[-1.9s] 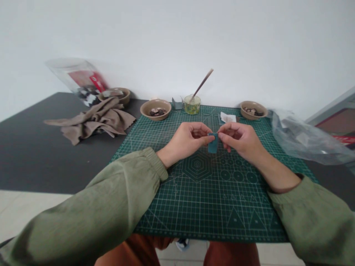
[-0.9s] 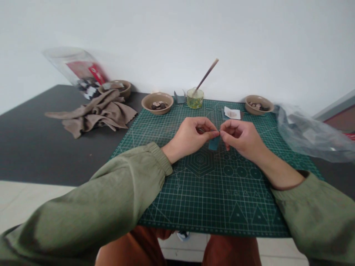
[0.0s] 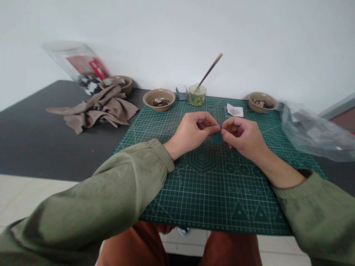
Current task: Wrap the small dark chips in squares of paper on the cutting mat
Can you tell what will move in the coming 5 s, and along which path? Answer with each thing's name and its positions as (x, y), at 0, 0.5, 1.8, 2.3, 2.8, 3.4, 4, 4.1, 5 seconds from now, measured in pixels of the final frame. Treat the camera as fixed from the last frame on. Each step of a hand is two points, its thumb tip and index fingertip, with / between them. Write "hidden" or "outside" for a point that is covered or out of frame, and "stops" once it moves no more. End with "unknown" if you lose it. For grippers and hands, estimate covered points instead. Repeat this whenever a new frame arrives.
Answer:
teal and grey paper square: (216, 137) (218, 136) (216, 123) (216, 137) (216, 138) (207, 112) (223, 121) (222, 120) (223, 118)
left hand: (222, 129)/(217, 130) (222, 131)/(217, 130) (214, 111)/(205, 111) (222, 131)/(218, 131) (220, 132)/(218, 132) (211, 103)/(203, 106) (226, 118)/(214, 119) (225, 118)/(213, 118) (222, 118)/(218, 113)
right hand: (219, 134)/(222, 133) (219, 134)/(222, 133) (220, 139)/(222, 137) (222, 131)/(224, 131) (219, 134)/(222, 133) (217, 138)/(220, 136) (220, 131)/(221, 122) (220, 131)/(221, 118) (231, 114)/(225, 118)

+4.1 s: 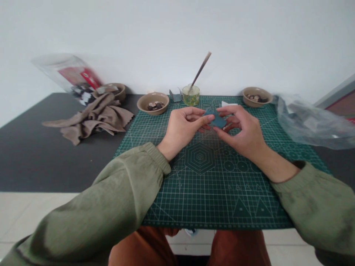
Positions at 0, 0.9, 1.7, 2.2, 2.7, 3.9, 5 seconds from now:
left hand: (219, 117)/(208, 117) (216, 117)/(212, 112) (214, 114)/(212, 112) (219, 126)/(214, 122) (220, 125)/(221, 125) (221, 118)/(217, 124) (220, 125)/(216, 126)
right hand: (216, 129)/(216, 116) (224, 112)/(220, 116) (223, 115)/(224, 118) (227, 113)/(226, 116) (227, 111)/(227, 115) (221, 119)/(225, 120) (223, 118)/(221, 115)

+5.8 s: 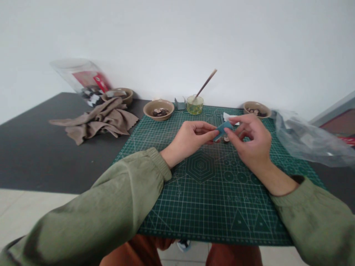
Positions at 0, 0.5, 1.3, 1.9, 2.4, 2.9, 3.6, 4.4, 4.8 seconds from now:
teal and grey paper square: (223, 130) (219, 132) (222, 128) (221, 132) (217, 141) (215, 145) stops
left hand: (223, 134)/(220, 134) (221, 135)/(220, 132) (221, 134)/(215, 131) (221, 130)/(217, 127) (221, 138)/(218, 134) (220, 138)/(217, 140) (217, 135)/(213, 137) (219, 134)/(213, 135) (220, 139)/(215, 140)
right hand: (228, 129)/(229, 123) (221, 134)/(219, 127) (227, 125)/(222, 119) (222, 132)/(225, 132) (221, 135)/(221, 135) (219, 139)/(220, 139) (215, 146)/(217, 146) (221, 135)/(223, 134) (217, 140)/(220, 139)

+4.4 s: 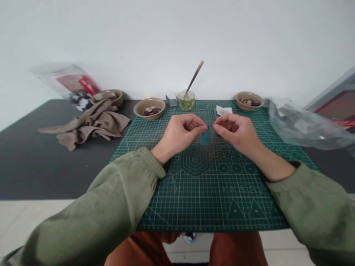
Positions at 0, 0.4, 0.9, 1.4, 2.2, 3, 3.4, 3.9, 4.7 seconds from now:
teal and grey paper square: (205, 137) (206, 139) (204, 138) (203, 131) (204, 140) (203, 140) (201, 127) (204, 130) (204, 122)
left hand: (210, 128)/(205, 130) (212, 133)/(207, 134) (208, 131)/(206, 133) (206, 123)/(201, 125) (209, 133)/(206, 135) (207, 129)/(204, 131) (202, 119)/(197, 121) (209, 120)/(203, 122) (207, 121)/(203, 119)
right hand: (213, 129)/(215, 128) (210, 134)/(212, 133) (208, 143)/(210, 140) (211, 132)/(214, 132) (207, 141)/(210, 139) (206, 147)/(209, 145) (208, 141)/(212, 139) (204, 141)/(209, 129) (208, 131)/(210, 123)

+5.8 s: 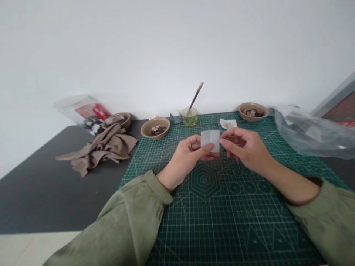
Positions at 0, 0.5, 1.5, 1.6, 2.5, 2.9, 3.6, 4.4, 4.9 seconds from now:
teal and grey paper square: (210, 141) (215, 146) (212, 138) (214, 140) (215, 160) (212, 159) (214, 157) (213, 154) (218, 155)
small dark chip: hidden hidden hidden hidden (227, 145) (224, 143) (215, 151) (218, 152) (219, 152)
left hand: (217, 145)/(213, 142) (220, 152)/(218, 151) (210, 138)/(209, 141) (212, 142)/(209, 144) (206, 181)/(219, 168) (212, 182)/(220, 167) (212, 183)/(220, 166) (217, 184)/(220, 161) (209, 176)/(218, 160)
right hand: (218, 142)/(220, 142) (217, 143)/(224, 146) (218, 142)/(224, 149) (220, 139)/(225, 148) (226, 148)/(225, 144) (224, 146)/(218, 142) (216, 154)/(214, 149) (217, 154)/(216, 152) (217, 153)/(218, 151)

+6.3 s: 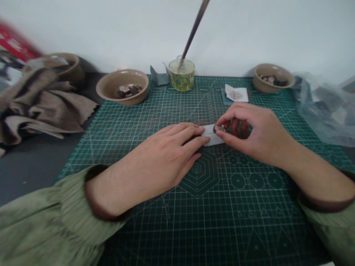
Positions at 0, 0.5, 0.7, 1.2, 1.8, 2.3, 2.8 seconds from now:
left hand: (199, 157)/(213, 139) (203, 161)/(212, 152) (202, 161)/(215, 150) (204, 164)/(215, 151) (204, 157)/(213, 137) (202, 162)/(214, 140) (200, 163)/(213, 139)

